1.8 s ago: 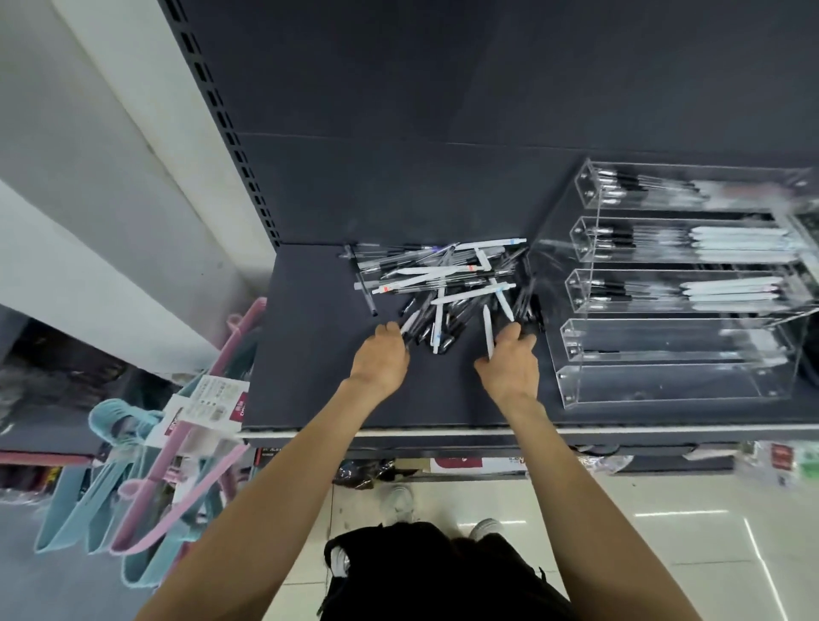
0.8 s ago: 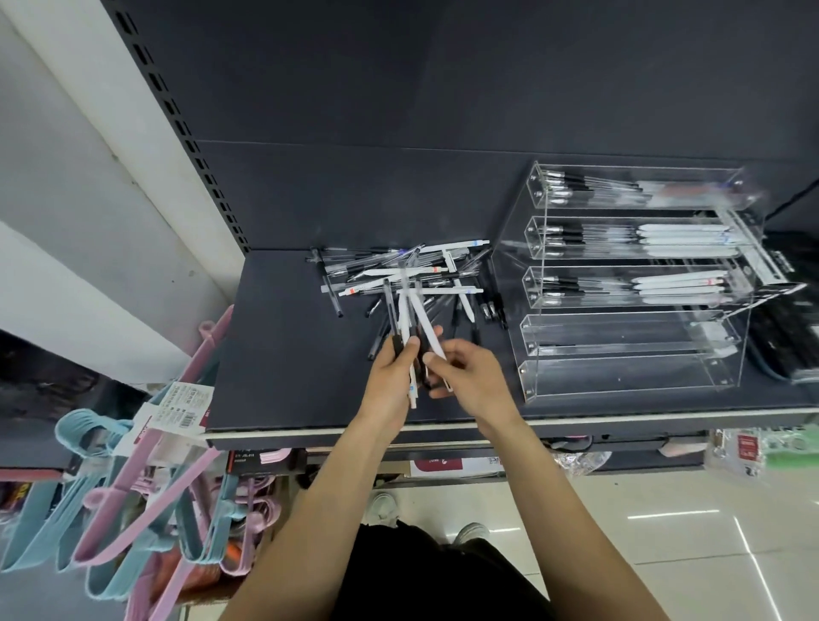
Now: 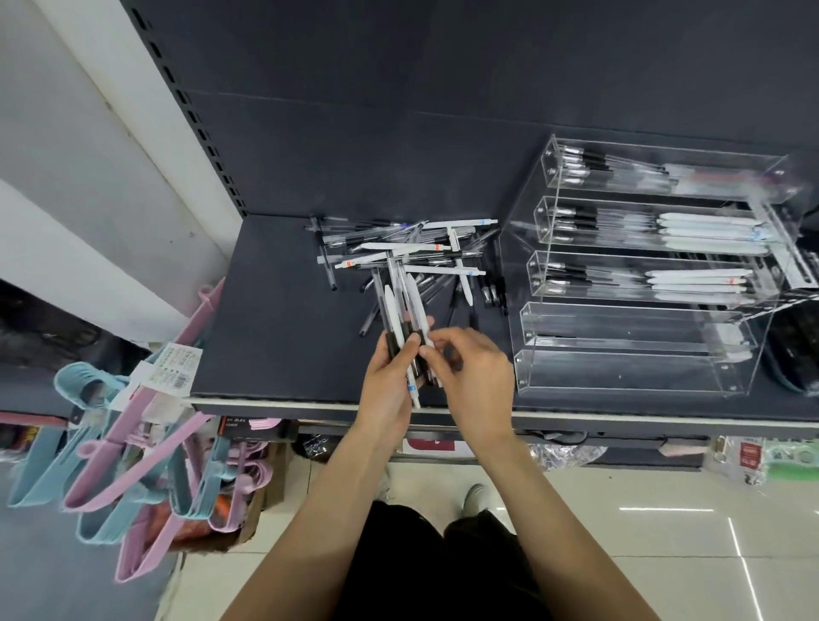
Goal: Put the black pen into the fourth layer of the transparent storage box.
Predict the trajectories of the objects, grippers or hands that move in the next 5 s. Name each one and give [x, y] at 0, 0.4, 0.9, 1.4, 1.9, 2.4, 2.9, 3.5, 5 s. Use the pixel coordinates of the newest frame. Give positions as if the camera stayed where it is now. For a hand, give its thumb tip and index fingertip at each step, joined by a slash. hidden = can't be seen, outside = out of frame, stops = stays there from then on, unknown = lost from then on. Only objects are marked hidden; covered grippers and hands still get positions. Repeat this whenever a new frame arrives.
white pen with blue label: [401, 343] [483, 355] [557, 375] [511, 366] [487, 355] [484, 377] [539, 357] [546, 341] [556, 329]
white pen: [420, 314] [504, 338] [586, 400] [516, 349] [503, 359] [489, 369] [541, 350] [550, 334] [559, 322]
black pen with clear barrel: hidden hidden hidden hidden hidden hidden [566, 341] [635, 258] [621, 207]
left hand: [417, 338]/[424, 319] [502, 354]/[507, 335] [588, 408]/[588, 391] [517, 343]/[520, 320] [500, 355]/[512, 353] [503, 377]/[504, 364] [554, 339]/[565, 325] [560, 321]/[576, 308] [564, 307]/[571, 285]
right hand: [421, 345]/[428, 337] [521, 304]/[516, 281] [597, 307]/[588, 296] [575, 340]/[585, 331] [547, 347]/[545, 338] [595, 244]/[594, 253] [586, 359]/[587, 347] [680, 267]/[675, 262] [664, 218]/[655, 210]

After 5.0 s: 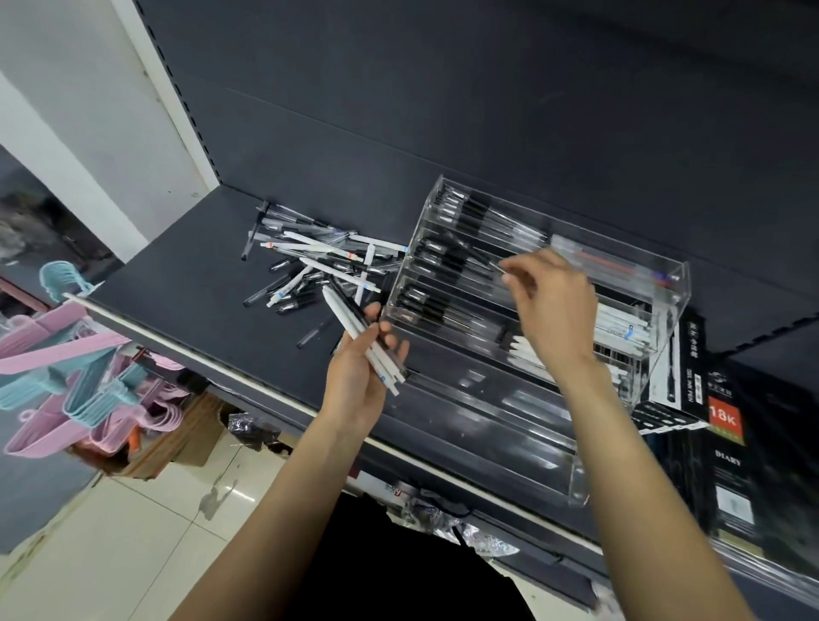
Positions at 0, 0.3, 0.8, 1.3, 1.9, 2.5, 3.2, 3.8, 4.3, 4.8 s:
white pen with blue label: [360, 341] [352, 338] [358, 342] [361, 348] [366, 336] [337, 413] [330, 410] [355, 391] [369, 379] [446, 390]
white pen: [366, 335] [359, 332] [364, 337] [369, 342] [373, 332] [344, 406] [338, 403] [361, 383] [516, 359] [558, 355]
black pen with clear barrel: [467, 251] [459, 249] [455, 254] [444, 253] hidden hidden hidden hidden hidden hidden
black pen with clear barrel: [371, 330] [365, 328] [369, 331] [373, 335] [379, 321] [437, 362] [411, 361] [434, 366] stops
left hand: [379, 324]/[387, 305] [369, 321]/[379, 300] [376, 324]/[387, 305] [383, 332]/[393, 313] [391, 331]/[408, 308] [349, 383]/[361, 375] [341, 389]/[354, 371] [363, 370]/[381, 350] [374, 361]/[399, 349] [444, 377]/[459, 365]
right hand: [505, 275]/[502, 265] [500, 265]/[488, 255] [506, 272]/[481, 257] [483, 259]/[455, 238] [383, 362]/[388, 339] [470, 369]/[454, 360] [425, 362]/[423, 360] [368, 392]/[367, 380] [540, 379]/[532, 364] [585, 364]/[575, 359]

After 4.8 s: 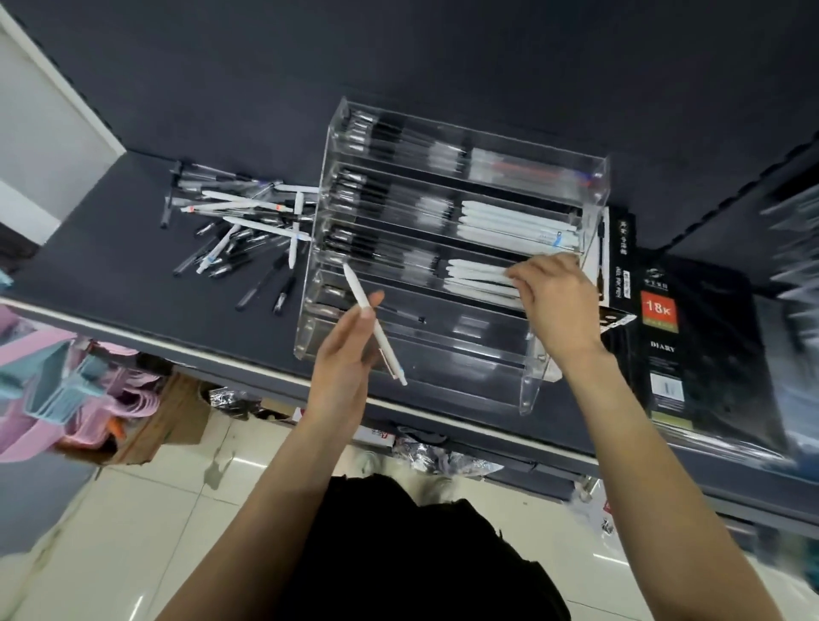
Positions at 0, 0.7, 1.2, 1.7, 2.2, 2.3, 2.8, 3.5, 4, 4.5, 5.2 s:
white pen with blue label: [375, 324] [493, 269] [492, 268] hidden hidden hidden hidden hidden hidden hidden hidden
white pen with blue label: [219, 247] [219, 247] [219, 247] [219, 247] [219, 247] [219, 247] [228, 243] [209, 252] [182, 223] [171, 243] [152, 240]
black pen with clear barrel: hidden hidden hidden hidden hidden hidden hidden [263, 265] [215, 238] [202, 246] [183, 232]
black pen with clear barrel: hidden hidden hidden hidden hidden hidden hidden [195, 252] [168, 229] [157, 249] [139, 244]
left hand: [372, 311]/[386, 297] [482, 262]/[485, 265] [466, 289]/[463, 279] [381, 314]/[392, 295] [182, 299]/[174, 276] [189, 277]/[177, 254] [225, 266]/[212, 242] [197, 271]/[210, 292] [178, 266]/[203, 270] [172, 283]/[190, 293] [142, 281]/[167, 295]
right hand: [518, 279]/[509, 276] [519, 286]/[516, 270] [537, 300]/[535, 284] [510, 282]/[499, 265] [231, 322]/[221, 306] [233, 295]/[235, 276] [252, 278]/[283, 262] [245, 279]/[272, 274] [189, 264]/[205, 277] [178, 262]/[190, 276] [190, 182]/[191, 185]

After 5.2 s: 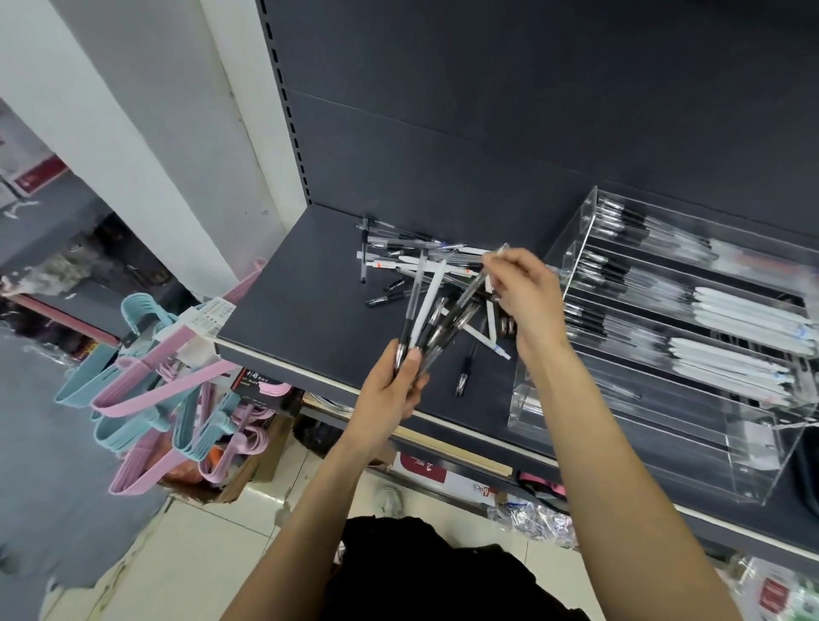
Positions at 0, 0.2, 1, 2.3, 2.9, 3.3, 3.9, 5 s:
white pen with blue label: [426, 307] [396, 299] [364, 298] [399, 294] [487, 362] [531, 412] [528, 396] [517, 403]
black pen with clear barrel: [465, 303] [480, 238] [392, 313] [437, 309] [543, 391] [607, 381] [578, 372] [573, 366]
black pen with clear barrel: hidden hidden hidden [422, 298] [509, 371] [547, 405] [547, 391] [531, 402]
black pen with clear barrel: [412, 310] [384, 306] [351, 303] [412, 300] [498, 367] [535, 412] [535, 398] [524, 408]
left hand: [419, 347]/[426, 360] [398, 338]/[409, 353] [388, 335]/[400, 341] [422, 326]/[435, 328] [511, 393]/[519, 393] [546, 437]/[557, 434] [548, 422]/[554, 416] [538, 434]/[541, 424]
right hand: [481, 259]/[485, 262] [504, 282]/[513, 277] [403, 368]/[407, 370] [434, 366]/[440, 351] [567, 435]/[566, 428] [656, 396]/[644, 388] [609, 371]/[589, 361] [612, 385]/[611, 381]

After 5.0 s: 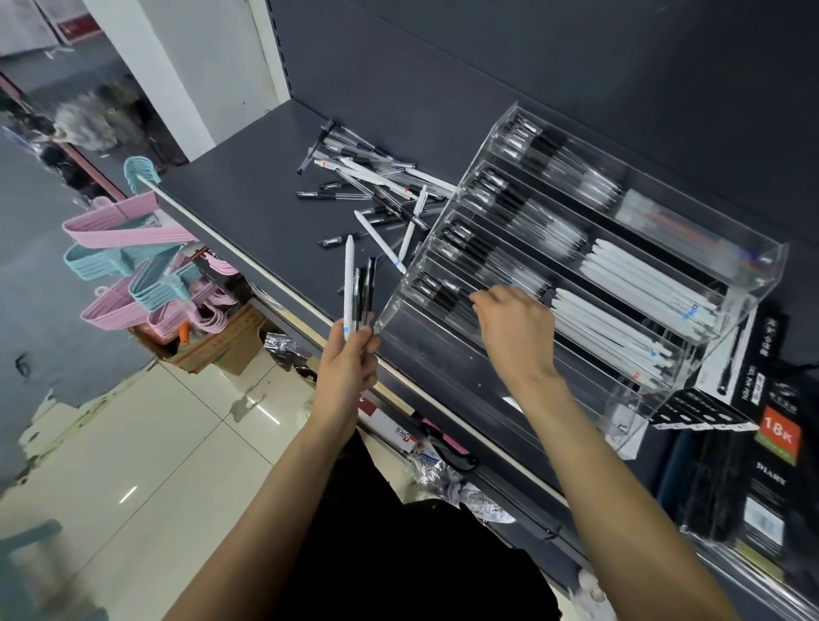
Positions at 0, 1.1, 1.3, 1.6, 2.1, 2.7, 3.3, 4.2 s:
white pen with blue label: [349, 287] [389, 292] [352, 292] [359, 290] [370, 281] [354, 290] [363, 303] [587, 306]
black pen with clear barrel: [370, 294] [462, 301] [484, 277] [442, 294] hidden hidden hidden hidden
black pen with clear barrel: [360, 297] [396, 302] [362, 296] [368, 299] [384, 313] [449, 295] [430, 287] hidden
left hand: [365, 325]/[375, 320] [395, 329]/[410, 332] [358, 319]/[377, 332] [359, 326]/[385, 326] [384, 322]/[403, 315] [375, 317]/[387, 313] [388, 320]/[384, 307] [573, 331]/[570, 317]
right hand: [486, 323]/[482, 316] [465, 298]/[455, 290] [506, 298]/[497, 275] [457, 301]/[449, 293] [424, 300]/[419, 295] [462, 294]/[458, 277] [451, 291]/[436, 275] [625, 349]/[625, 331]

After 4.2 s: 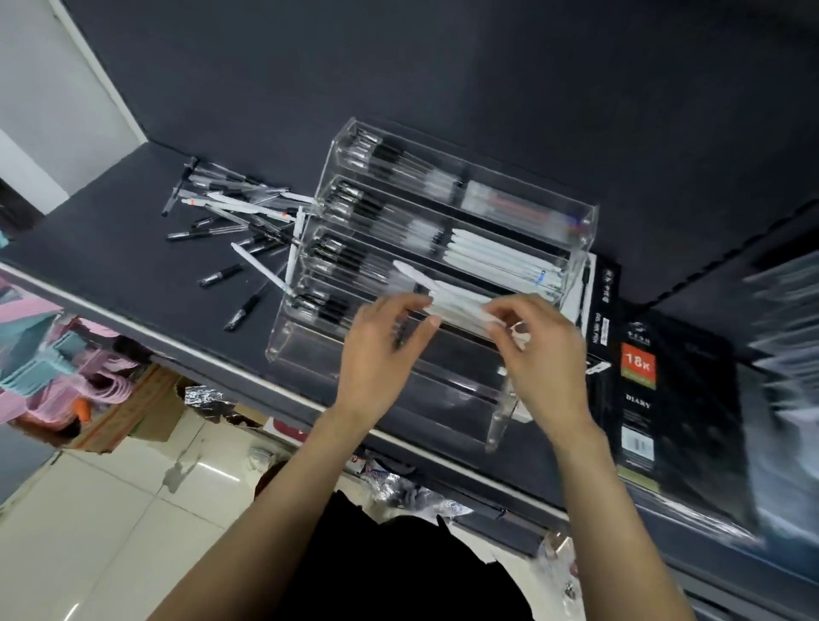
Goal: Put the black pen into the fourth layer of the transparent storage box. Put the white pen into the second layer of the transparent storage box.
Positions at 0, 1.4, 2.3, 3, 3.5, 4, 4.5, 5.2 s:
white pen with blue label: [262, 269] [262, 269] [282, 269] [185, 254] [160, 276] [131, 253] [129, 256] [119, 305]
white pen: [296, 245] [296, 245] [287, 257] [175, 246] [155, 260] [131, 215] [138, 259] [127, 302]
black pens with clear barrels: [243, 309] [243, 309] [252, 273] [170, 261] [152, 287] [132, 272] [127, 261] [140, 229]
left hand: [437, 317]/[434, 305] [213, 291]/[200, 275] [219, 277]/[223, 265] [175, 259]/[195, 243] [159, 290]/[178, 271] [148, 266]/[158, 240] [148, 268]/[158, 255] [125, 308]/[154, 297]
right hand: [486, 323]/[481, 307] [237, 317]/[227, 294] [281, 267]/[298, 273] [175, 254]/[191, 246] [162, 234]/[162, 225] [182, 253]/[188, 250] [145, 247]/[148, 235] [176, 203]/[169, 198]

